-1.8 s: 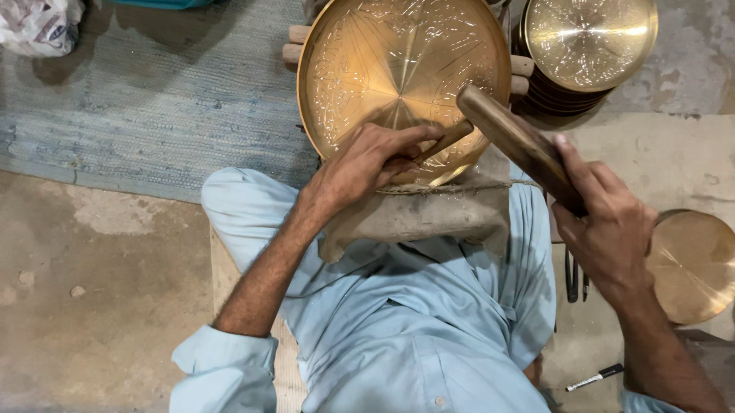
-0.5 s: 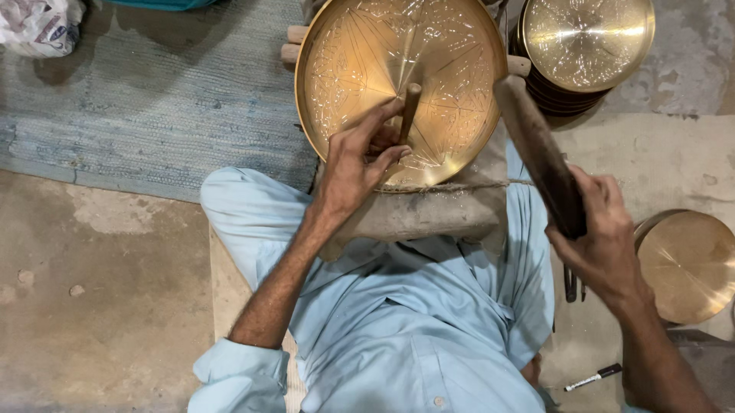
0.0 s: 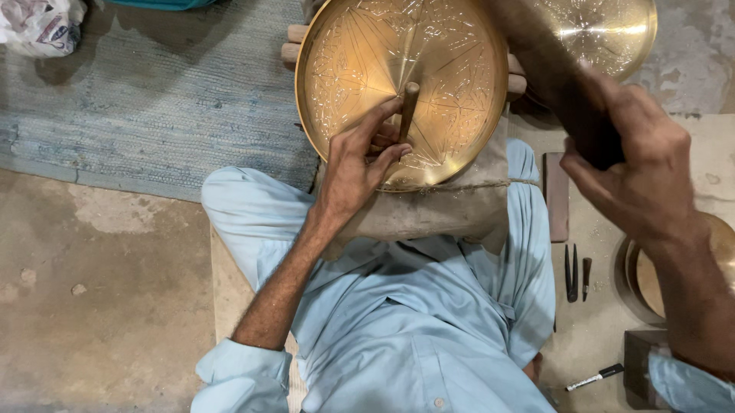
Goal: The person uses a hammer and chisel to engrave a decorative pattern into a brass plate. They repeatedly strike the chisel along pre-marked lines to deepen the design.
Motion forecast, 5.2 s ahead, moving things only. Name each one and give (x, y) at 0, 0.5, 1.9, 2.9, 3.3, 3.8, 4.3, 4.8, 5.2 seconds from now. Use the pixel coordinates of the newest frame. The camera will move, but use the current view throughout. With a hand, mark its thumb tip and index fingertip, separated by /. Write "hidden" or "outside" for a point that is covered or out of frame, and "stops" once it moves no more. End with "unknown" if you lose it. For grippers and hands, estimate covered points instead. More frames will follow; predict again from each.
long wooden mallet stick: (559, 80) (550, 92) (597, 177) (560, 123) (536, 61) (462, 46) (468, 48) (492, 59) (551, 95)
small metal chisel: (407, 118) (419, 121) (440, 155) (420, 129) (383, 125) (357, 134) (355, 138) (366, 128) (395, 124)
left hand: (408, 149)/(401, 99) (410, 148)/(418, 104) (415, 167)/(446, 134) (406, 151)/(422, 108) (392, 148)/(373, 108) (382, 149)/(350, 128) (382, 146)/(347, 129) (390, 146)/(359, 116) (402, 151)/(390, 106)
right hand: (558, 145)/(583, 65) (562, 160)/(578, 79) (544, 208)/(578, 174) (571, 148)/(564, 88) (557, 105)/(527, 51) (479, 74)/(436, 2) (467, 74)/(421, 25) (500, 80)/(454, 31) (575, 117)/(530, 65)

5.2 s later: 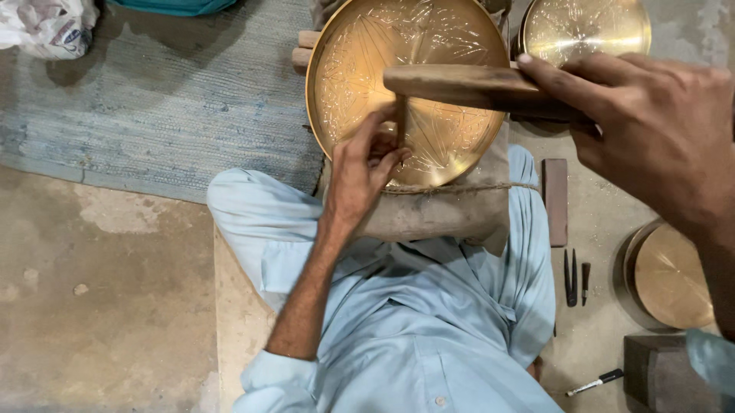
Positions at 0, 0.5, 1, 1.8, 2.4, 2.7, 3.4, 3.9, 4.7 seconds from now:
long wooden mallet stick: (551, 96) (585, 130) (542, 187) (530, 243) (541, 230) (574, 198) (583, 216) (533, 204) (542, 68)
small metal chisel: (401, 125) (441, 142) (439, 143) (446, 180) (444, 162) (441, 151) (442, 159) (434, 141) (421, 115)
left hand: (408, 151)/(397, 108) (412, 168)/(440, 133) (418, 169)/(441, 129) (426, 179)/(456, 169) (425, 181)/(447, 151) (405, 169)/(441, 130) (413, 167)/(444, 143) (411, 160)/(439, 128) (415, 154)/(419, 111)
right hand: (573, 117)/(531, 68) (572, 184)/(600, 133) (539, 234)/(561, 184) (485, 273)/(516, 266) (507, 260)/(534, 237) (513, 243)/(551, 226) (509, 252)/(529, 249) (504, 248)/(534, 226) (507, 91)/(536, 50)

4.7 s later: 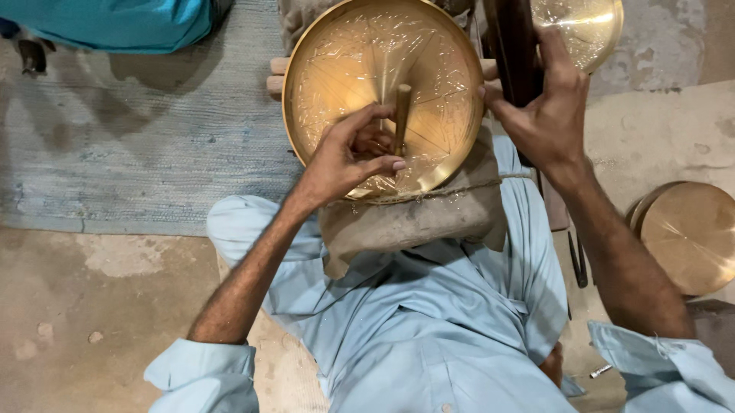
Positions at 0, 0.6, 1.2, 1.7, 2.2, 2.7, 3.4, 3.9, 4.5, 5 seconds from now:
long wooden mallet stick: (517, 57) (542, 167) (572, 152) (575, 204) (529, 233) (546, 202) (548, 153) (542, 168) (564, 191) (540, 184)
small metal chisel: (401, 120) (441, 144) (450, 155) (453, 172) (446, 195) (431, 139) (430, 141) (438, 151) (438, 158) (400, 138)
left hand: (400, 160)/(398, 115) (426, 174)/(441, 133) (429, 178)/(451, 142) (431, 184)/(452, 165) (426, 188)/(459, 181) (418, 164)/(429, 124) (416, 167)/(430, 127) (414, 176)/(436, 139) (417, 185)/(439, 147) (395, 166)/(396, 113)
right hand: (485, 85)/(508, 39) (535, 204)/(559, 153) (551, 205)/(583, 149) (547, 227)/(555, 209) (534, 249)/(545, 224) (539, 238)/(557, 202) (564, 187)/(555, 128) (549, 201)/(561, 137) (542, 212)/(572, 152) (543, 226)/(557, 166)

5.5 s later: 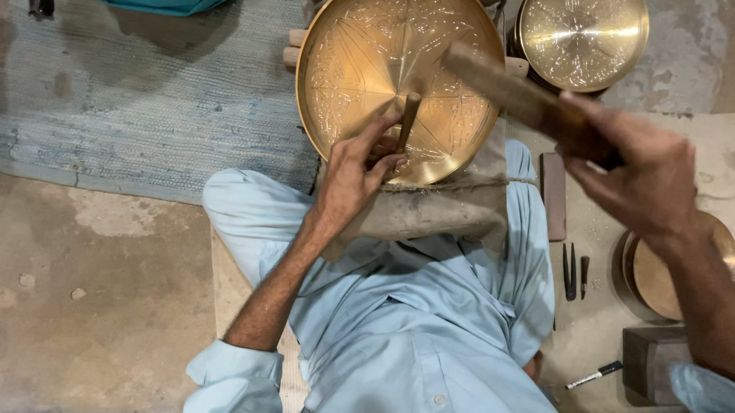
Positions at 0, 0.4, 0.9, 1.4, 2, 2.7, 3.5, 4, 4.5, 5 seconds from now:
long wooden mallet stick: (557, 119) (561, 86) (547, 55) (508, 26) (560, 58) (561, 140) (550, 164) (543, 62) (520, 104) (612, 71)
small metal chisel: (405, 126) (391, 124) (370, 129) (368, 133) (386, 124) (442, 142) (435, 138) (299, 130) (299, 107) (380, 114)
large engraved brass plate: (400, 87) (400, 87) (400, 87) (400, 87) (400, 87) (400, 87) (400, 87) (408, 75) (407, 89) (404, 84)
left hand: (400, 156)/(402, 107) (398, 158)/(381, 106) (390, 156)/(360, 122) (391, 153)/(358, 125) (402, 153)/(376, 112) (421, 167)/(441, 128) (418, 164)/(438, 120) (326, 159)/(293, 126) (324, 139)/(294, 102) (390, 147)/(376, 102)
right hand: (563, 147)/(568, 93) (555, 112)/(515, 66) (515, 88)/(469, 44) (512, 57)/outside (526, 80)/(497, 30) (571, 169)/(582, 118) (554, 188)/(554, 136) (515, 95)/(533, 55) (490, 140)/(524, 89) (485, 166)/(496, 134)

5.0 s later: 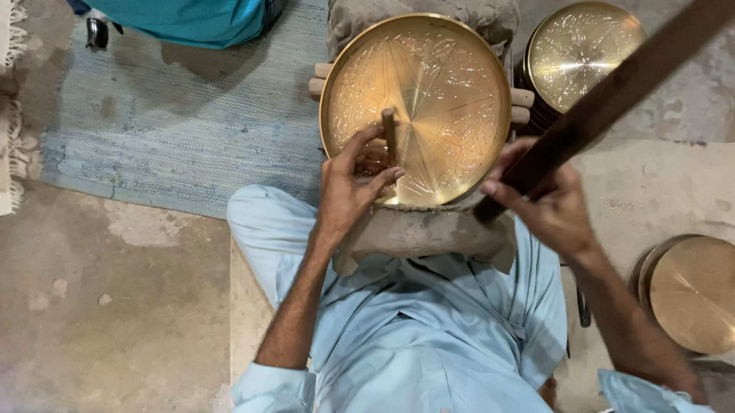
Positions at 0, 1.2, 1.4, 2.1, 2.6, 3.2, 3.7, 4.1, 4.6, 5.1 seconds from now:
long wooden mallet stick: (603, 103) (547, 113) (516, 83) (483, 83) (504, 79) (508, 86) (525, 101) (554, 146) (545, 175) (543, 171)
small metal chisel: (390, 141) (395, 146) (385, 149) (371, 155) (382, 148) (383, 148) (399, 146) (417, 149) (435, 162) (423, 155)
left hand: (399, 171)/(387, 130) (400, 172)/(389, 130) (395, 172)/(380, 135) (392, 174)/(364, 144) (396, 175)/(376, 139) (402, 171)/(375, 134) (408, 173)/(391, 134) (413, 178)/(415, 132) (417, 187)/(436, 144) (411, 183)/(425, 143)
right hand: (489, 189)/(498, 160) (545, 137)/(513, 93) (527, 118)/(502, 52) (494, 98)/(451, 54) (521, 119)/(496, 56) (523, 115)/(499, 48) (528, 128)/(508, 57) (554, 160)/(530, 116) (549, 203)/(544, 149) (550, 200)/(546, 149)

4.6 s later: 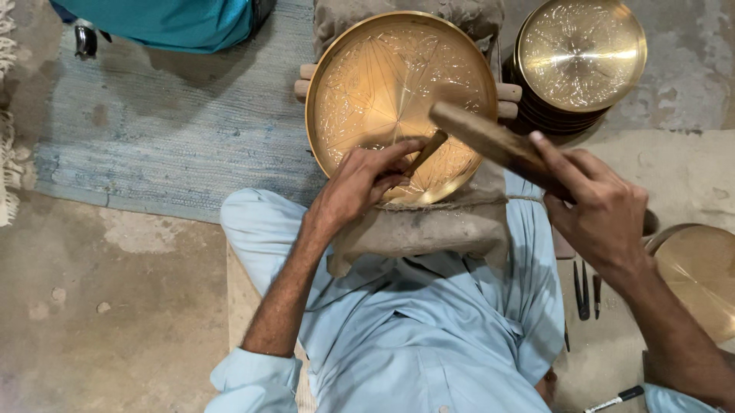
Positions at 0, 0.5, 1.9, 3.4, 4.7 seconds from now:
long wooden mallet stick: (537, 165) (535, 160) (537, 148) (500, 70) (512, 85)
small metal chisel: (424, 155) (412, 148) (413, 145) (354, 149) (368, 145)
left hand: (407, 181)/(424, 137) (401, 177)/(414, 136) (400, 177)/(410, 133) (374, 171)/(344, 138) (378, 169)/(357, 131)
right hand: (542, 193)/(535, 138) (544, 190)/(538, 138) (539, 182)/(556, 121) (457, 82)/(415, 60) (490, 88)/(446, 64)

